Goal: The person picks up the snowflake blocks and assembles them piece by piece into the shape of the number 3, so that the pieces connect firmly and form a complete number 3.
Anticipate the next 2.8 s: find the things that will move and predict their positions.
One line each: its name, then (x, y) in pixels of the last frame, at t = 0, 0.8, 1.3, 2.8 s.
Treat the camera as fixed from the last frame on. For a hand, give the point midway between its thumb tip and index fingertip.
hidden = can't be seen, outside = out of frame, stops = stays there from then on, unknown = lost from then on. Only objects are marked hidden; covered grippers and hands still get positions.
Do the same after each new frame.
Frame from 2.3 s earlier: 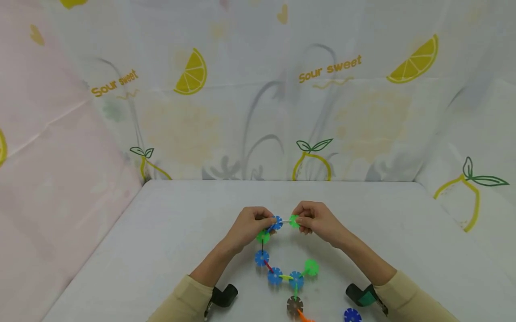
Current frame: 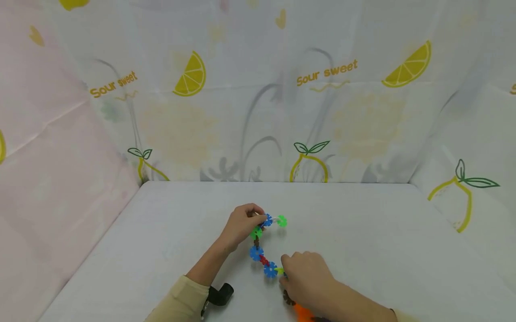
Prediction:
multicolored snowflake block assembly: (279, 270) (306, 246) (311, 229) (312, 227)
left hand: (261, 218) (265, 213) (267, 207) (279, 203)
right hand: (282, 280) (308, 255) (310, 240) (312, 237)

